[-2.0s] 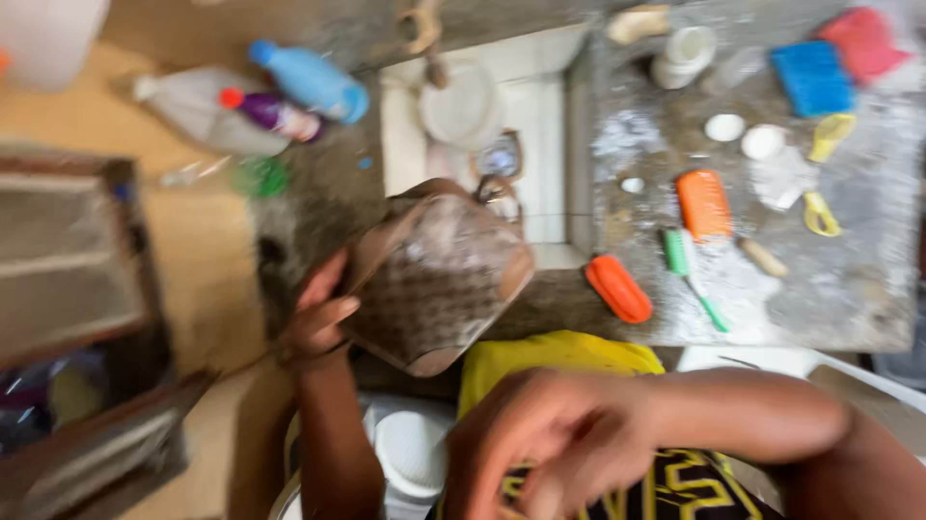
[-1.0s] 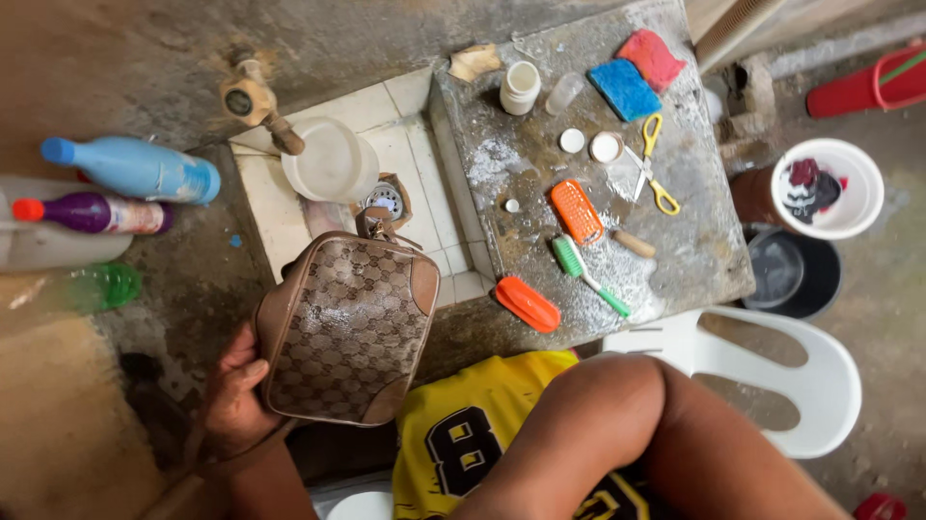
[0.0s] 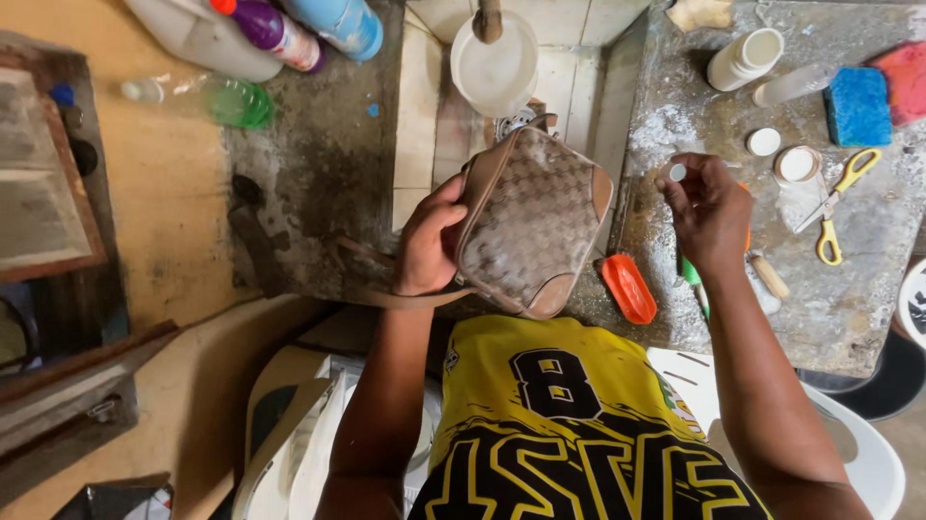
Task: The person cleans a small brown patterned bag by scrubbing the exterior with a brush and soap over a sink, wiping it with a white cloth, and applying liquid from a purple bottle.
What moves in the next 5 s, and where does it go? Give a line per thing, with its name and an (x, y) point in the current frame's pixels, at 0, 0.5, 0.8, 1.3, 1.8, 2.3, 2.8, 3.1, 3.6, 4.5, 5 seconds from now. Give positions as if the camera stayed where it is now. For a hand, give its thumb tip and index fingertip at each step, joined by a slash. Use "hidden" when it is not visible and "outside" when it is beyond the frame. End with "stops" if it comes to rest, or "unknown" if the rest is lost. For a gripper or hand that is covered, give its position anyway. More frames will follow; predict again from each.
brown patterned handbag: (532, 221) (556, 205) (574, 185) (585, 162) (545, 197) (532, 195) (507, 199) (463, 219) (449, 238) (479, 178) (444, 166)
green-bristled brush with handle: (697, 285) (697, 285) (697, 285) (697, 285) (697, 285) (697, 285) (697, 285) (720, 262) (522, 70) (460, 234) (474, 232)
tiny white cap: (676, 172) (522, 248) (446, 293) (590, 243) (674, 214) (643, 230) (643, 207) stops
left hand: (455, 210)/(483, 170) (503, 198)/(518, 156) (515, 194)/(537, 148) (509, 179)/(528, 135) (468, 199)/(479, 152) (453, 199)/(466, 162) (440, 205)/(464, 182) (402, 230)/(428, 206) (378, 252)/(408, 233) (403, 197)/(444, 195) (391, 187)/(394, 160)
right hand: (659, 182)/(676, 166) (562, 235)/(552, 205) (550, 246)/(512, 224) (533, 241)/(505, 222) (717, 194)/(716, 182) (670, 222)/(679, 203) (690, 280)/(721, 262) (702, 272)/(717, 265) (539, 82)/(507, 45) (490, 274)/(445, 230) (480, 260)/(452, 202)

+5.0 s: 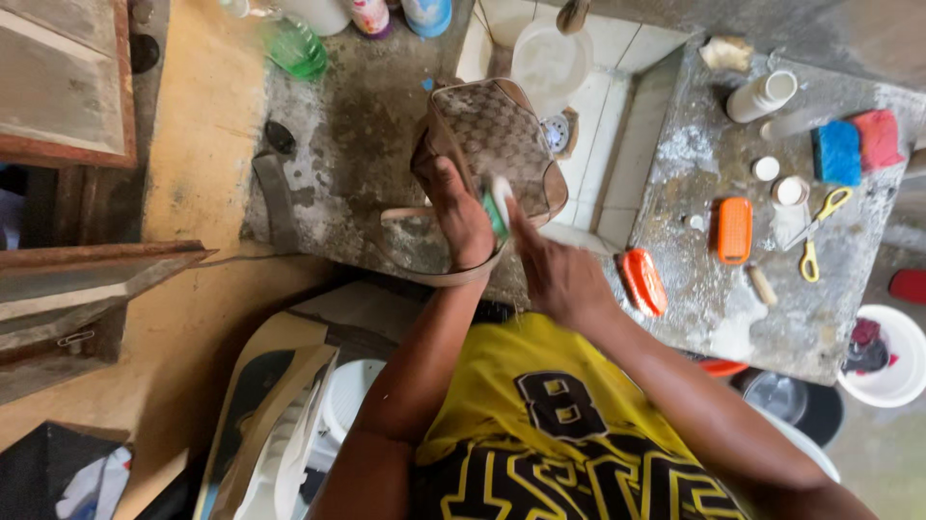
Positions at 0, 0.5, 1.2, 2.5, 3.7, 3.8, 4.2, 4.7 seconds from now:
brown patterned handbag: (492, 149) (492, 146) (503, 145) (511, 143) (513, 150) (514, 154) (502, 148) (520, 157)
green-bristled brush with handle: (506, 222) (512, 228) (511, 205) (511, 160) (511, 164) (504, 167) (525, 194) (525, 174)
left hand: (438, 162)/(435, 138) (437, 159)/(442, 143) (441, 163)/(443, 150) (446, 158)/(450, 149) (449, 163)/(452, 149) (453, 160)/(457, 146) (442, 154)/(439, 143) (462, 162)/(437, 145)
right hand: (525, 248)/(507, 184) (515, 229)/(499, 161) (510, 237)/(495, 172) (508, 220)/(510, 157) (509, 229)/(506, 170) (509, 230)/(507, 171) (510, 239)/(511, 175) (515, 238)/(517, 173)

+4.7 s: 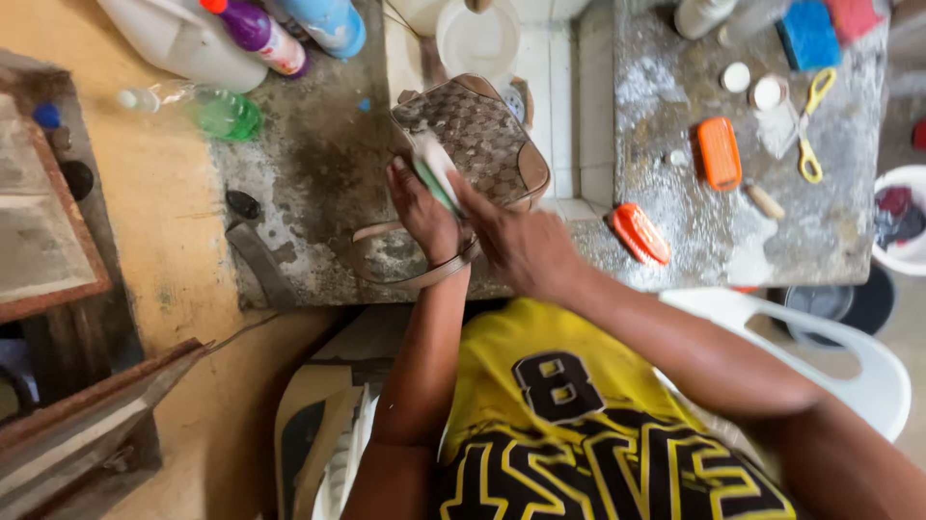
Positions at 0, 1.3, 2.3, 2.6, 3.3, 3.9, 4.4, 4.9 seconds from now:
brown patterned handbag: (475, 144) (454, 158) (468, 181) (483, 182) (472, 165) (469, 156) (461, 161) (473, 146)
green-bristled brush with handle: (446, 186) (495, 239) (484, 248) (478, 249) (450, 202) (458, 200) (462, 232) (426, 154)
left hand: (416, 165)/(390, 153) (375, 170)/(389, 147) (394, 184)/(413, 159) (410, 196)/(430, 167) (417, 201)/(422, 174) (410, 186)/(416, 165) (403, 185)/(406, 164) (411, 185)/(423, 156)
right hand: (479, 234)/(464, 170) (522, 258)/(477, 215) (516, 268)/(465, 240) (511, 268)/(465, 244) (485, 241)/(460, 190) (484, 243)/(468, 181) (483, 250)/(469, 187) (447, 186)/(444, 127)

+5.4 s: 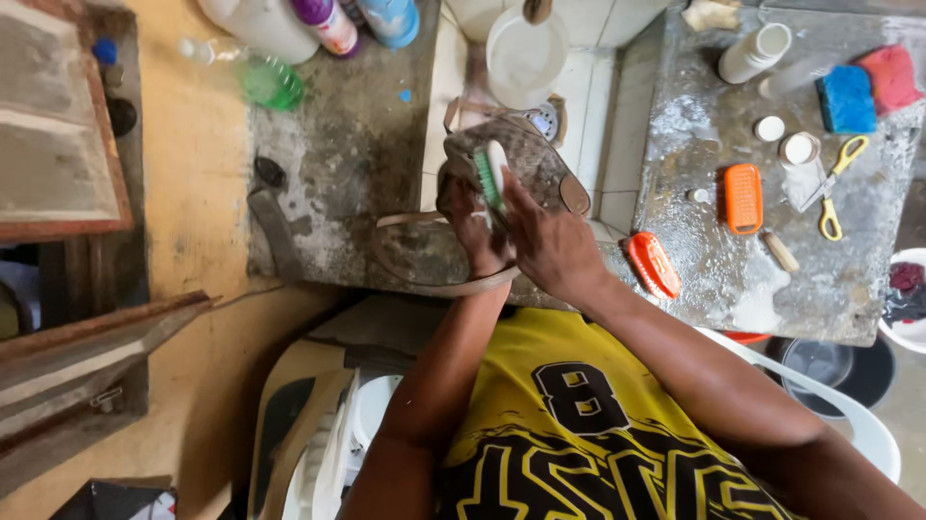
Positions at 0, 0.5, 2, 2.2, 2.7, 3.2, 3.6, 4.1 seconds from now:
brown patterned handbag: (517, 170) (502, 167) (492, 169) (477, 171) (471, 158) (463, 157) (457, 212) (443, 212)
green-bristled brush with handle: (498, 189) (501, 224) (500, 224) (485, 231) (520, 210) (506, 244) (564, 94) (522, 52)
left hand: (468, 179)/(472, 161) (451, 185)/(459, 166) (427, 183)/(433, 162) (426, 173)/(439, 148) (406, 179)/(431, 145) (395, 183)/(419, 146) (392, 224)/(411, 184) (385, 228)/(401, 199)
right hand: (517, 233)/(514, 174) (514, 255)/(510, 193) (514, 264)/(503, 199) (514, 262)/(493, 205) (530, 262)/(513, 208) (542, 282)/(508, 238) (576, 119)/(565, 88) (542, 72)/(530, 47)

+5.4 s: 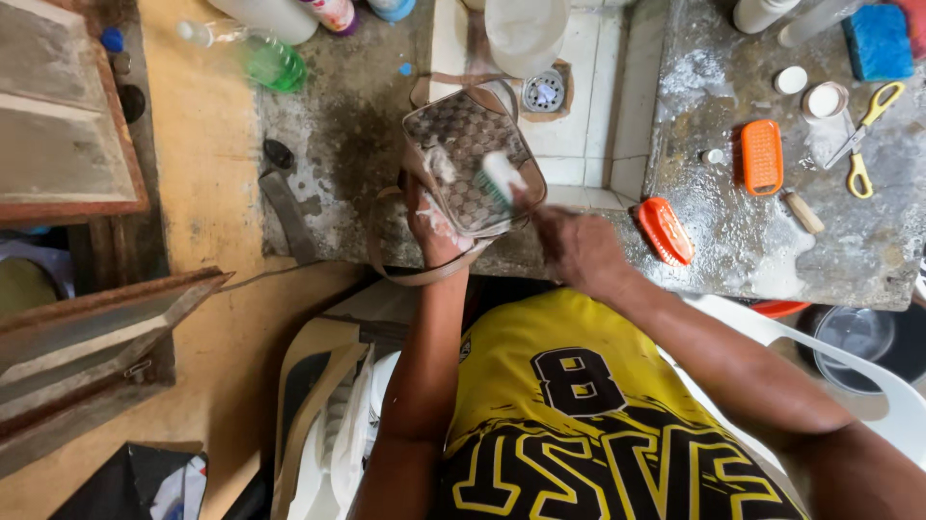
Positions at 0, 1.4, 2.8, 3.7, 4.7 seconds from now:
brown patterned handbag: (472, 162) hidden (487, 195) (495, 174) (468, 235)
green-bristled brush with handle: (512, 188) (555, 165) (510, 205) (515, 123) (607, 255)
right hand: (547, 239)/(511, 182) (573, 220)/(554, 172) (580, 245)/(543, 205) (569, 190)/(539, 129) (660, 288)/(636, 256)

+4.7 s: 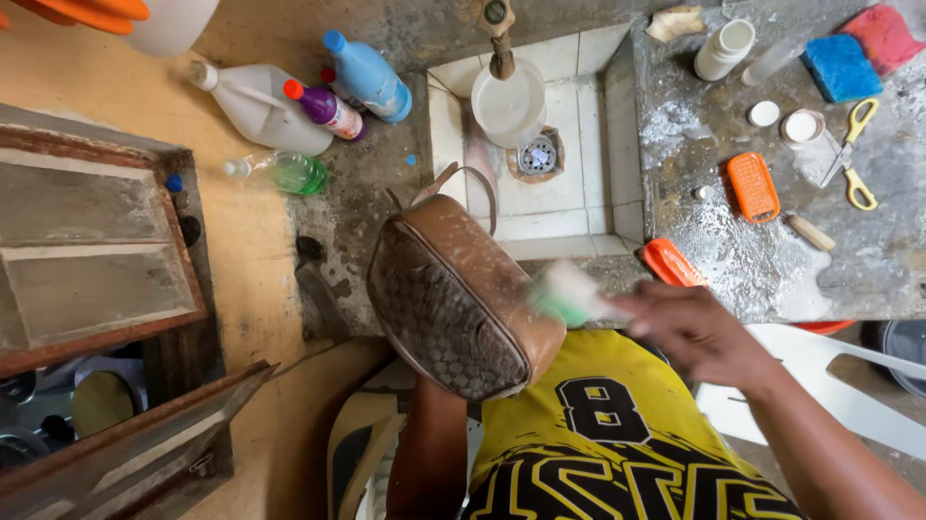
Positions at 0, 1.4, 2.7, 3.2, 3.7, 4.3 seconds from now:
brown patterned handbag: (460, 299) (395, 252) (451, 271) (416, 282) (465, 322) (488, 363)
green-bristled brush with handle: (582, 300) (476, 294) (528, 190) (627, 218) (701, 257) (703, 231)
left hand: (435, 283)/(449, 252) (410, 244)/(424, 218) (477, 239)/(477, 209) (451, 289)/(445, 256) (493, 332)/(479, 300) (508, 358)/(485, 329)
right hand: (636, 323)/(606, 298) (527, 324)/(487, 303) (575, 226)/(543, 196) (653, 247)/(643, 224) (724, 284)/(724, 267) (721, 265)/(726, 242)

